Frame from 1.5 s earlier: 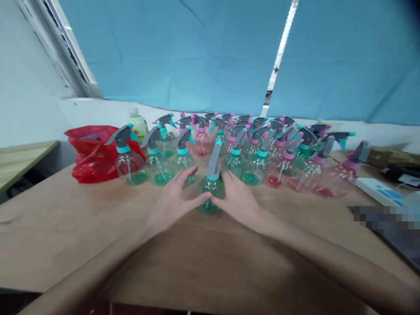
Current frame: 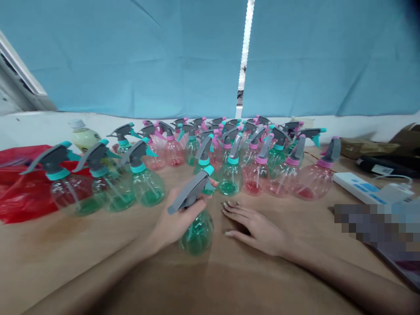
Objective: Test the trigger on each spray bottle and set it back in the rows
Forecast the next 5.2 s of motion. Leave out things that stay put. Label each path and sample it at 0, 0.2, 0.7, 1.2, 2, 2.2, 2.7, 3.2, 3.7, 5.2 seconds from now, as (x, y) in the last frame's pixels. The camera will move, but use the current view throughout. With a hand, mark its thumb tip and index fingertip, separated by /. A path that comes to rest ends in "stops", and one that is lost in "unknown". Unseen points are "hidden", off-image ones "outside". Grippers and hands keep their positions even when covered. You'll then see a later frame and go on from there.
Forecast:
left hand: (205, 197)/(217, 184) (206, 195)/(216, 181) (204, 198)/(210, 195) (204, 199)/(211, 193) (207, 198)/(215, 179) (206, 199)/(215, 179) (206, 199)/(214, 181) (206, 198)/(215, 182) (204, 199)/(211, 194) (205, 198)/(212, 193)

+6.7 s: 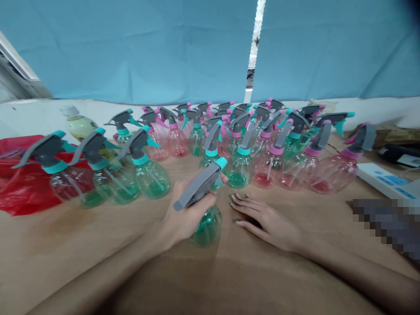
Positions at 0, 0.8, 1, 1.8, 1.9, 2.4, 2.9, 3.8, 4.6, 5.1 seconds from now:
left hand: (213, 194)/(221, 188) (213, 194)/(220, 187) (214, 192)/(225, 178) (214, 191)/(215, 194) (214, 192)/(217, 191) (215, 192)/(221, 175) (215, 192)/(221, 177) (212, 192)/(218, 186) (214, 190)/(217, 178) (216, 188)/(221, 173)

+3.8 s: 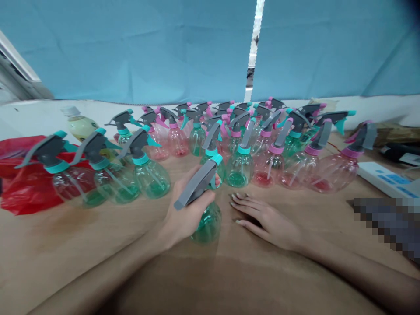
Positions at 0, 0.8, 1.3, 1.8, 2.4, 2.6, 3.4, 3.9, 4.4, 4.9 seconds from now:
green spray bottle with gray and teal trigger: (204, 207) (204, 207) (205, 206) (205, 206) (205, 208) (205, 208) (207, 209) (205, 210) (200, 209) (174, 193)
green spray bottle with gray and teal trigger: (211, 155) (211, 155) (211, 155) (211, 155) (211, 155) (211, 155) (211, 155) (211, 155) (214, 168) (204, 167)
left hand: (211, 191)/(217, 185) (213, 189)/(216, 178) (216, 187)/(220, 172) (216, 187)/(221, 172) (217, 189)/(221, 176) (216, 192)/(220, 184) (214, 188)/(217, 180) (218, 191)/(213, 175) (206, 221)/(195, 196) (180, 201)/(171, 183)

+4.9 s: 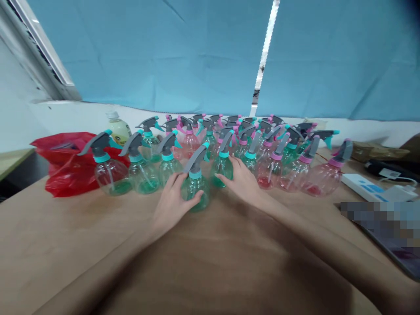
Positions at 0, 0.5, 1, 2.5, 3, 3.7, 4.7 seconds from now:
green spray bottle with gray and teal trigger: (196, 184) (196, 170) (197, 166) stops
green spray bottle with gray and teal trigger: (223, 163) (221, 163) (223, 163) (229, 188) (231, 189) (227, 195) (218, 185)
left hand: (200, 190)/(192, 176) (201, 176)/(190, 159) (202, 172)/(194, 154) (205, 176)/(193, 156) (198, 185)/(183, 161) (228, 191)/(217, 163) (227, 178)/(235, 166)
right hand: (219, 173)/(227, 155) (215, 169)/(225, 154) (216, 170)/(226, 161) (221, 197)/(230, 184) (222, 197)/(232, 184) (213, 207)/(225, 186) (224, 228)/(226, 194)

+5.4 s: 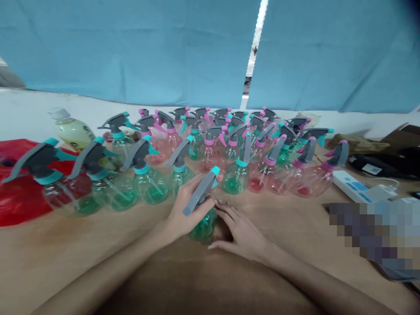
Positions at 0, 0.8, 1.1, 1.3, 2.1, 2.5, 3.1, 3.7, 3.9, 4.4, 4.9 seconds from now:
green spray bottle with gray and teal trigger: (203, 212) (203, 207) (204, 206) (205, 204) (209, 203) stops
left hand: (213, 197)/(218, 191) (210, 196)/(218, 193) (212, 196)/(220, 187) (215, 195)/(221, 184) (220, 192)/(227, 179) (221, 191)/(226, 178) (220, 192)/(226, 179) (220, 191)/(227, 178) (220, 191)/(227, 178) (221, 190)/(227, 177) (221, 191)/(226, 181)
right hand: (212, 250)/(212, 209) (212, 247)/(213, 210) (212, 245)/(212, 211) (213, 244)/(213, 212) (213, 242)/(216, 202) (213, 240)/(216, 201) (214, 240)/(215, 204) stops

